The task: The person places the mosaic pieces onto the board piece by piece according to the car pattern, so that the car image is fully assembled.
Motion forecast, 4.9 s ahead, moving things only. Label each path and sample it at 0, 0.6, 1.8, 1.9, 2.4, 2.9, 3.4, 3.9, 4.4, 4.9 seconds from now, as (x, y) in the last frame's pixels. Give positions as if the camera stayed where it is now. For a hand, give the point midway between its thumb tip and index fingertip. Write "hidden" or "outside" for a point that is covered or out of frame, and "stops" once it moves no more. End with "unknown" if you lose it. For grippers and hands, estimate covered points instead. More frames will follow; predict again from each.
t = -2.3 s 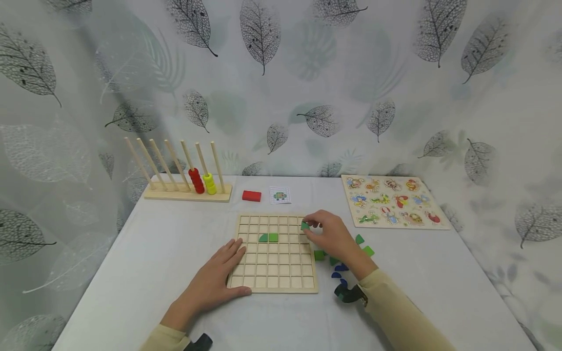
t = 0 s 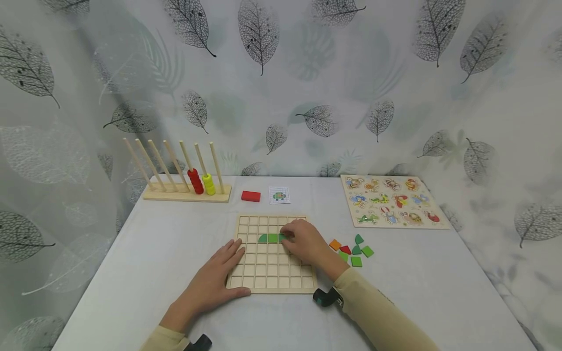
right hand: (283, 238) (282, 237) (310, 227) (314, 227) (332, 227) (351, 227) (362, 227) (365, 235) (362, 238) (362, 239)

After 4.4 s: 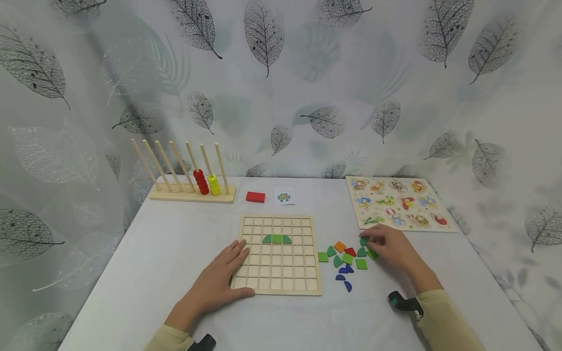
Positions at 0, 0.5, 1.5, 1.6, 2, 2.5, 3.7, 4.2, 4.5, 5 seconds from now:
dark green quarter-circle tile: (364, 242) (363, 241) (362, 239) (361, 239) (356, 234) (344, 233) (314, 234) (300, 234) (294, 235) (281, 237)
right hand: (367, 241) (367, 241) (366, 240) (365, 239) (359, 236) (347, 235) (316, 235) (302, 236) (296, 236) (283, 238)

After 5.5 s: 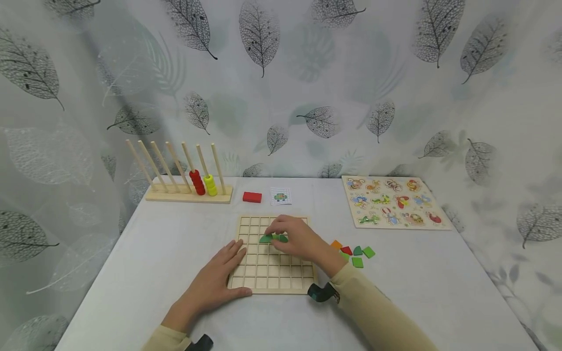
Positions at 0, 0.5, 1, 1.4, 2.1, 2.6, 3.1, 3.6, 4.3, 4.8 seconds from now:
dark green quarter-circle tile: (267, 239) (261, 241) (255, 245) (252, 246) stops
right hand: (270, 239) (262, 242) (257, 244) (254, 246) (254, 251) (254, 250) (256, 248) (263, 245) (277, 242) (289, 239)

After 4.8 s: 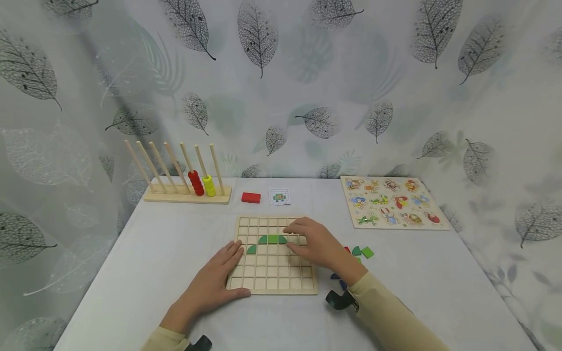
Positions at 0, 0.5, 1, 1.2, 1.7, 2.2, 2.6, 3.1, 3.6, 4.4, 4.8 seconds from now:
light green square tile: (318, 256) (318, 256) (318, 256) (318, 256) (318, 256) (318, 256) (318, 256) (318, 255) (318, 256) (317, 249) (312, 245)
right hand: (287, 240) (300, 235) (313, 238) (317, 240) (320, 247) (321, 254) (321, 257) (320, 258) (320, 258) (317, 252) (314, 248)

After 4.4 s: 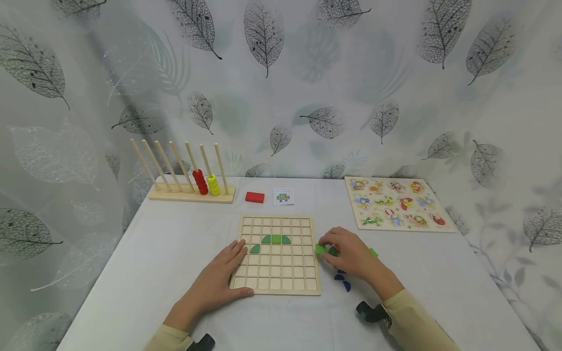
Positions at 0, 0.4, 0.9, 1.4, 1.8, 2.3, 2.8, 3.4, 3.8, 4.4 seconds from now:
light green square tile: (321, 250) (316, 245) (309, 242) (302, 239) (292, 238) (283, 236) (275, 237) (267, 241) (266, 242) (265, 246)
right hand: (321, 252) (317, 248) (310, 244) (303, 242) (294, 239) (284, 239) (276, 240) (269, 243) (267, 245) (267, 248)

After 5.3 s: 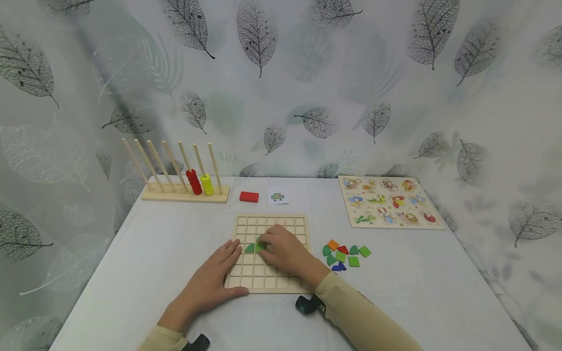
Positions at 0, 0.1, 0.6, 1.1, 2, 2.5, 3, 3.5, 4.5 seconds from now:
right hand: (260, 249) (260, 249) (261, 246) (266, 242) (288, 234) (301, 231) (313, 230) (323, 230) (335, 237)

